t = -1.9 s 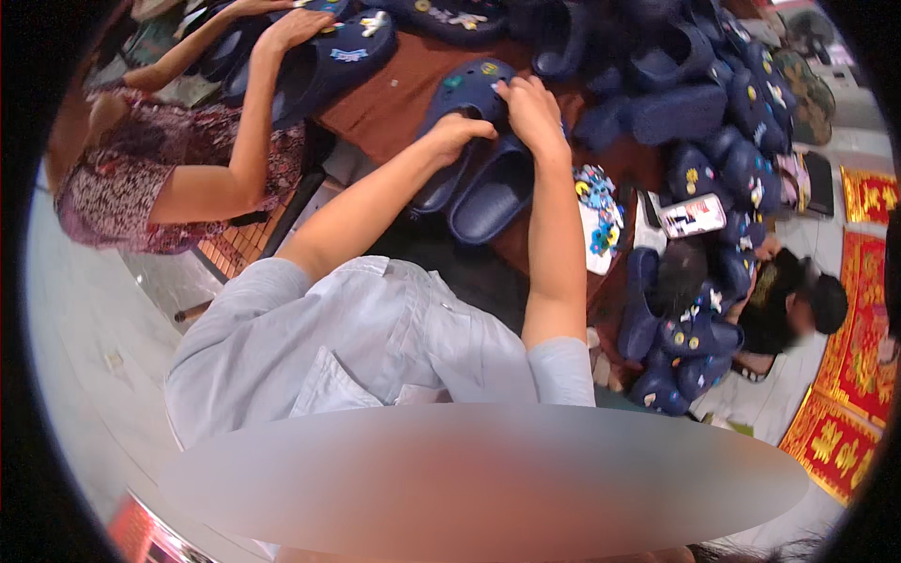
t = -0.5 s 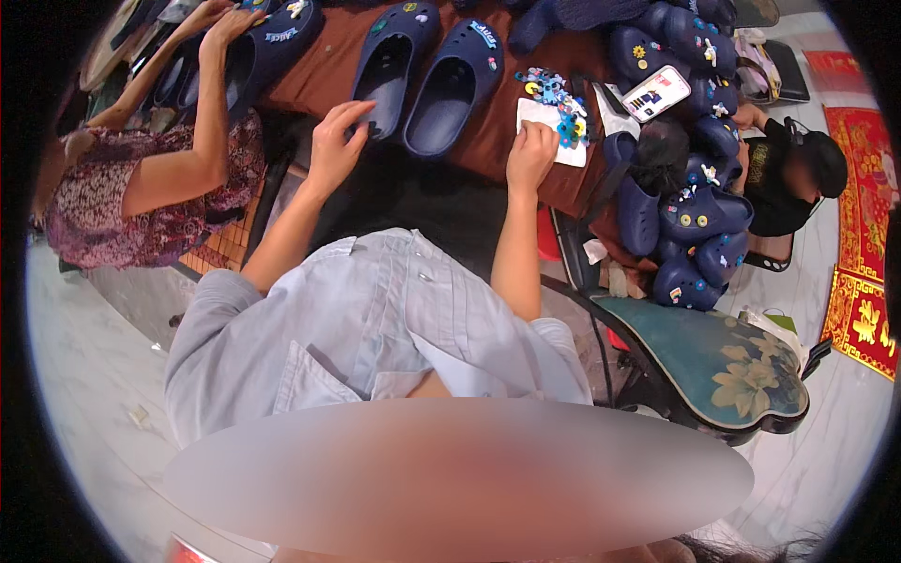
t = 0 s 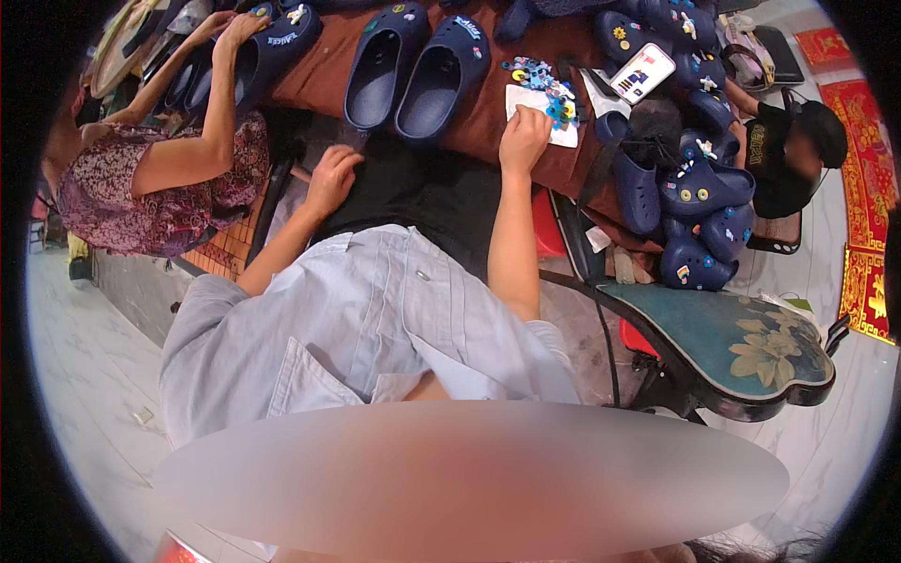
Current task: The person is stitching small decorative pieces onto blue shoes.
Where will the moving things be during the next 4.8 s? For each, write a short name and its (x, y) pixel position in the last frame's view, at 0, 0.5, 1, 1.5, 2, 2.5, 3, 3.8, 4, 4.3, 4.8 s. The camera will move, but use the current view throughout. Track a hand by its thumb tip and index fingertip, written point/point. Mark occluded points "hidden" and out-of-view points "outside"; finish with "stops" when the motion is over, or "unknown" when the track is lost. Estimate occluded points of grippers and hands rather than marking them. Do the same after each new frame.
left hand: (349, 172)/(360, 158) (320, 210)/(323, 211) (318, 272)/(320, 281) (347, 239)/(352, 247) (343, 234)/(347, 239) (377, 193)/(383, 216) (382, 138)/(373, 139) (361, 173)/(352, 164) (369, 168)/(353, 157) (368, 179)/(360, 158) (383, 85)/(386, 76)
right hand: (518, 114)/(519, 107) (519, 130)/(520, 119) (502, 289)/(504, 286) (531, 271)/(532, 267) (538, 256)/(538, 251) (527, 215)/(530, 209) (526, 163)/(533, 153) (527, 216)/(535, 206) (521, 169)/(527, 160) (563, 121)/(569, 112) (542, 89)/(549, 81)

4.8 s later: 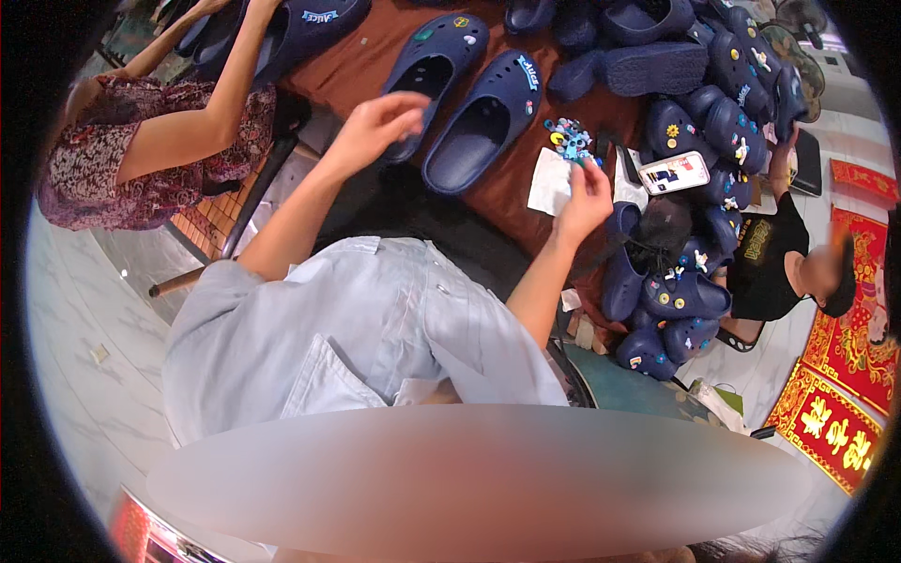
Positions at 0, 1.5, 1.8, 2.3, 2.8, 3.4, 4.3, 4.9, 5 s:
small pink shoe charm: hidden hidden hidden hidden (569, 146) (513, 66) stops
left hand: (418, 118)/(424, 104) (468, 79)/(450, 66) (469, 81)/(450, 74) (465, 85)/(449, 82) (466, 86)/(454, 81) (459, 128)/(473, 107) (473, 129)/(480, 124) stops
right hand: (576, 166)/(586, 159) (547, 81)/(543, 70) (572, 165)/(572, 158) (566, 164)/(571, 152) (570, 152)/(573, 144) (521, 74)/(520, 68) (516, 79)/(515, 75) (519, 72)/(515, 71) (526, 82)/(517, 76)

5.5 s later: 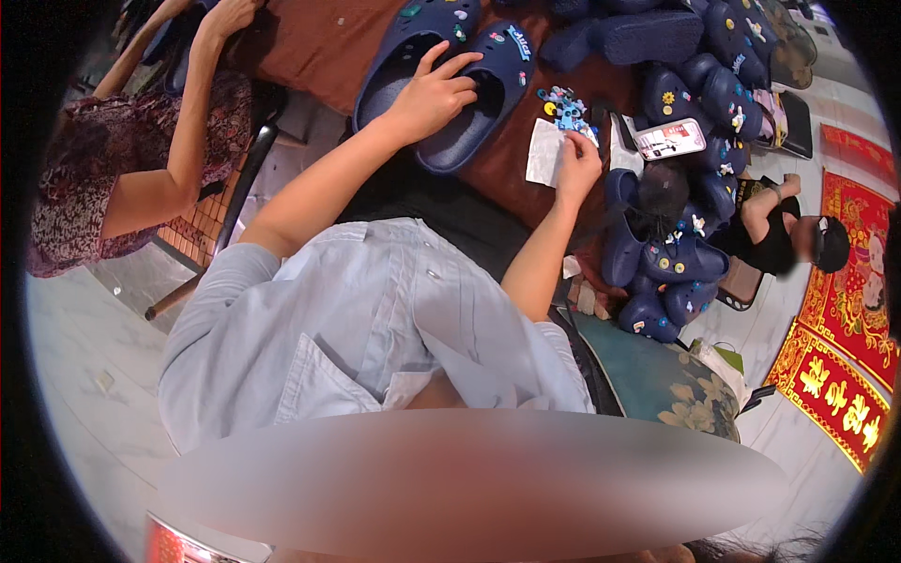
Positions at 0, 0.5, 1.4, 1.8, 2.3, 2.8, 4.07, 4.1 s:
small green shoe charm: hidden hidden (531, 55) (510, 40) (493, 51) (477, 49) hidden hidden
right hand: (569, 142)/(570, 134) (540, 97)/(546, 86) (536, 64)/(537, 58) (516, 47)/(520, 38) (503, 55)/(504, 49) (493, 51)/(492, 45) (489, 54)/(478, 52) (488, 55)/(478, 52)

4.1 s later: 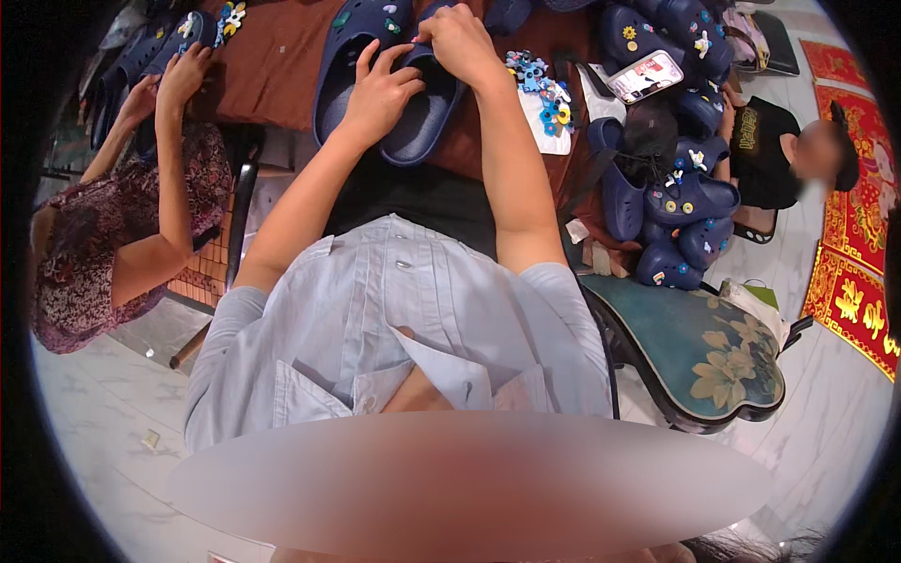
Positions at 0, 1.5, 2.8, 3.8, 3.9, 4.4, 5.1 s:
navy clog with green, yellow and white charms: (355, 49) (355, 49) (355, 49) (355, 49) (355, 49) (355, 52) outside
navy clog with Alice lettering and pink charms: (428, 87) (430, 80) (431, 81) (430, 79) (430, 79) (430, 77) outside
small pink shoe charm: (431, 19) (431, 19) (431, 19) (431, 19) (431, 19) (430, 19) outside
small green shoe charm: hidden (417, 37) (417, 37) (417, 37) (417, 37) (412, 36) outside
left hand: (413, 90)/(420, 86) (411, 92)/(418, 89) (410, 94)/(422, 89) (395, 105)/(413, 90) (383, 105)/(400, 83) (396, 100)/(406, 79) outside
right hand: (430, 39)/(420, 39) (547, 124)/(555, 120) (467, 85)/(463, 69) (499, 114)/(496, 99) (504, 123)/(500, 110) (495, 137)/(494, 125) (478, 143)/(481, 127)

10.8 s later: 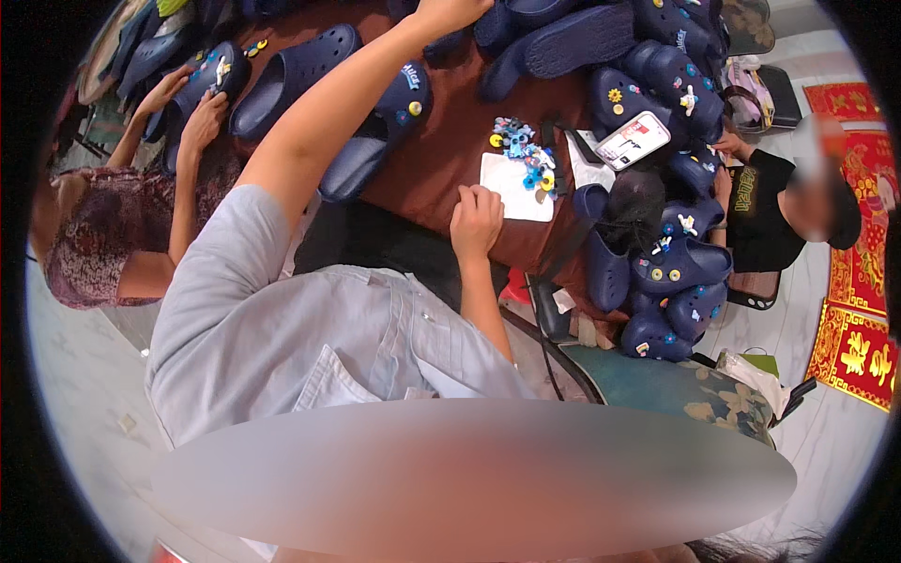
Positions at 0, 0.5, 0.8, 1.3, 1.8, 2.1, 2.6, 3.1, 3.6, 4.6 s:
navy clog with blue flowers and yellow charm: (377, 129) (377, 129) (377, 129) (377, 129) (377, 129) (377, 129) (376, 120) (372, 112) (369, 111) (366, 126)
plain navy clog: hidden hidden hidden hidden (470, 165) (458, 184) (442, 186) (432, 166) (435, 165) (427, 161)
left hand: outside outside/(511, 4) outside (411, 16)/(415, 9) (396, 227)/(393, 194) (365, 169)/(369, 145) (376, 177)/(386, 136) (365, 160)/(378, 117) (367, 161)/(373, 120) (361, 195)/(368, 157)
right hand: (461, 203)/(464, 189) (461, 202)/(462, 190) (461, 201)/(463, 191) (468, 196)/(469, 181) (450, 200)/(529, 175) (459, 212)/(506, 177) (448, 206)/(490, 175) (437, 179)/(482, 150) (438, 184)/(470, 158) (442, 177)/(462, 156)

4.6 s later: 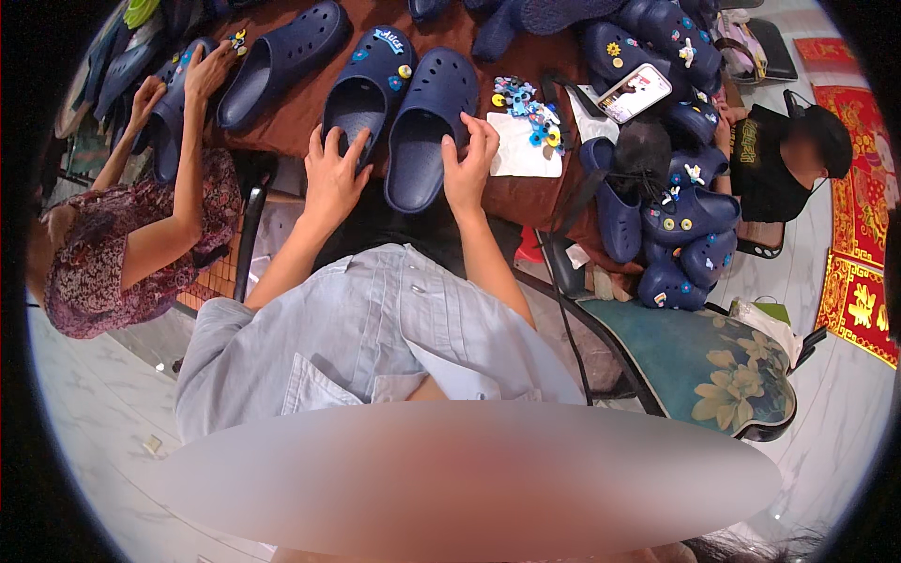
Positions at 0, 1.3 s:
left hand: (364, 169)/(369, 128) outside
right hand: (447, 140)/(465, 118) (481, 153)/(483, 141)

